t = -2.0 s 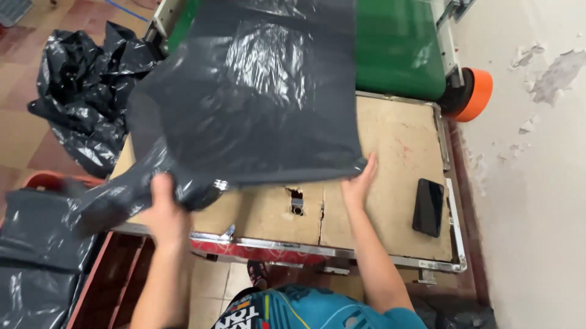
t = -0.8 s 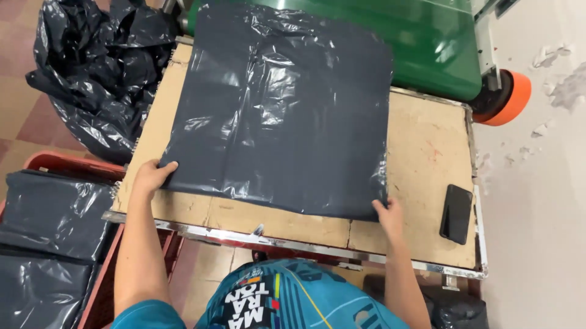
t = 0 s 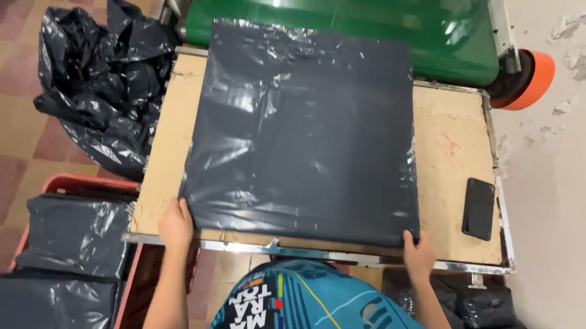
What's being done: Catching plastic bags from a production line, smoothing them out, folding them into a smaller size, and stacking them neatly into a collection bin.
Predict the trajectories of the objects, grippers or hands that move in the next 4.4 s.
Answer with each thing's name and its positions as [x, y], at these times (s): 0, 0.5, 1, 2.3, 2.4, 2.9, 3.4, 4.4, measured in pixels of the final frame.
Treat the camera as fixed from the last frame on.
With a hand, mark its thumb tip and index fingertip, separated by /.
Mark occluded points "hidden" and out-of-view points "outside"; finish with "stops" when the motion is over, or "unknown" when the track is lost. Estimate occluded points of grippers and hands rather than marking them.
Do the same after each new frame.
dark gray plastic bag bundle: [302, 137] [302, 149] [289, 158] [296, 179] [296, 179] [306, 164] [299, 150] [303, 156]
left hand: [181, 201]/[181, 212] [267, 177]/[266, 159] [289, 128]/[278, 108] [190, 120]/[192, 114] [185, 114]/[186, 102] [228, 92]/[227, 87] [213, 172]/[215, 168] [290, 154]/[284, 134]
right hand: [407, 233]/[410, 243] [335, 202]/[341, 187] [383, 104]/[404, 98] [417, 151]/[406, 147] [425, 144]/[412, 141] [393, 109]/[396, 106] [405, 178]/[403, 182] [331, 154]/[341, 135]

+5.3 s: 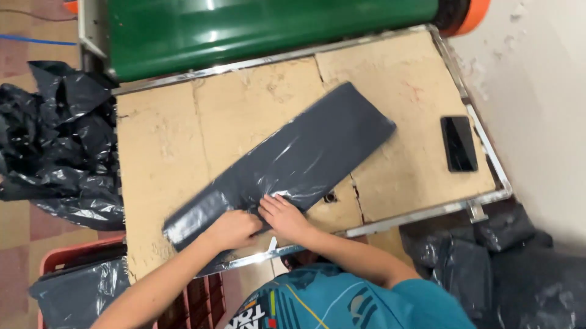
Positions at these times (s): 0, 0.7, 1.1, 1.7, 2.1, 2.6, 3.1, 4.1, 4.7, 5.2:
dark gray plastic bag bundle: [284, 166] [326, 155] [328, 155] [322, 159] [172, 300] outside [93, 297] [86, 305] [84, 298] [84, 298]
left hand: [259, 236]/[248, 231] [275, 167]/[270, 174] [295, 143]/[284, 135] [276, 196]/[270, 191] outside outside outside [53, 308]/[36, 314] [180, 238]/[161, 231] [234, 198]/[224, 191]
right hand: [265, 230]/[261, 210] [331, 202]/[330, 196] [349, 202]/[348, 200] [329, 193]/[332, 174] [210, 276]/[197, 259] outside [106, 272]/[71, 266] [67, 318]/[55, 307] [326, 164]/[331, 144] [343, 162]/[349, 145]

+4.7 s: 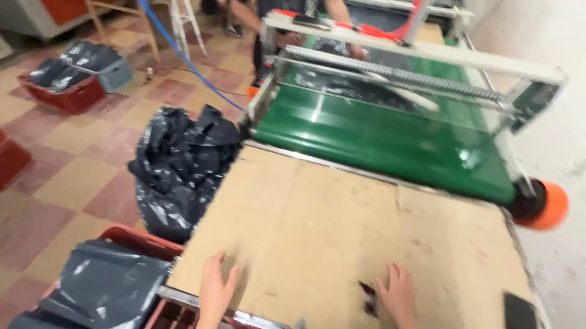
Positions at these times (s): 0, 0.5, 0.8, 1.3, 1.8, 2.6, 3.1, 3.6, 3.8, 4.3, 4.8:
left hand: [234, 268]/[223, 253] [288, 261]/[282, 251] [287, 248]/[280, 246] [277, 236]/[274, 237] stops
right hand: [376, 278]/[387, 263] [395, 284]/[404, 271] [393, 278]/[404, 275] [378, 267]/[395, 253] stops

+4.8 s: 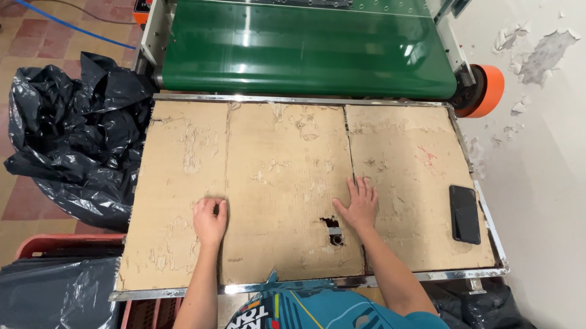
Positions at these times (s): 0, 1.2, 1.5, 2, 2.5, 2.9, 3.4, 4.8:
dark gray plastic bag bundle: [279, 3] [279, 3] [279, 3] [279, 3] [270, 59] [278, 117] [279, 259] [277, 256]
left hand: [224, 202]/[222, 205] [224, 202]/[222, 205] [230, 193]/[229, 195] [271, 120]/[268, 123] [269, 101]/[269, 107] [268, 145]/[267, 146] outside [148, 318]/[153, 324]
right hand: [333, 199]/[349, 179] [333, 199]/[349, 179] [333, 200]/[349, 180] [333, 199]/[348, 178] [334, 200]/[349, 179] [391, 180]/[363, 176] [386, 252]/[385, 241] [386, 301]/[389, 300]

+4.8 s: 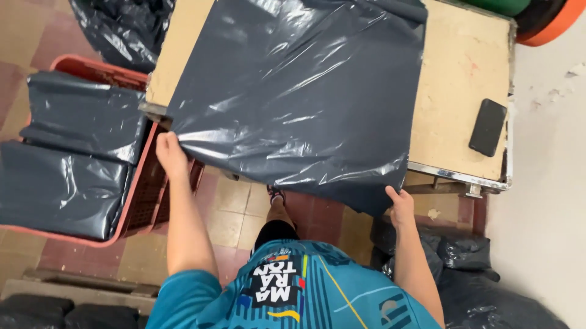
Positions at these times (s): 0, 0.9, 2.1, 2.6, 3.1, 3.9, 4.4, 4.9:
dark gray plastic bag bundle: [302, 96] [313, 80] [317, 26] [318, 38] [316, 39] [304, 59] [313, 78] [310, 87]
left hand: [172, 133]/[175, 140] [201, 124]/[196, 124] [205, 66]/[199, 73] [193, 103]/[188, 117] [303, 36]/[301, 19] [314, 24]/[310, 5] [257, 8]/[244, 9] outside
right hand: [385, 184]/[387, 185] [384, 194]/[387, 191] [414, 115]/[417, 133] [408, 145]/[412, 154] [316, 78]/[322, 58] outside [424, 29]/[428, 19] [425, 61]/[416, 55]

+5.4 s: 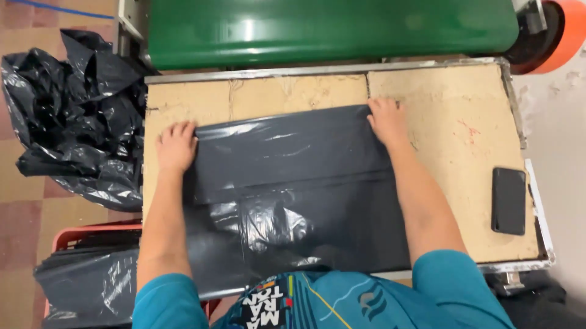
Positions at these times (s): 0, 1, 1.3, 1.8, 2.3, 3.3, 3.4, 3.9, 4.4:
dark gray plastic bag bundle: [295, 194] [291, 190] [294, 192] [294, 192] [294, 192] [350, 197] [349, 199] [344, 210] [347, 249]
left hand: [197, 139]/[194, 124] [194, 250]/[188, 239] [285, 223]/[277, 200] [283, 190]/[278, 167] [227, 240]/[226, 217] [283, 199]/[282, 202] [282, 202]/[282, 206] [321, 176]/[306, 166] [301, 296]/[296, 285]
right hand: [367, 116]/[366, 102] [396, 219]/[394, 218] [293, 220]/[292, 196] [298, 183]/[302, 159] [310, 199]/[316, 174] [344, 248]/[342, 239] [345, 248]/[344, 243] [361, 261]/[363, 251] [355, 259]/[362, 233]

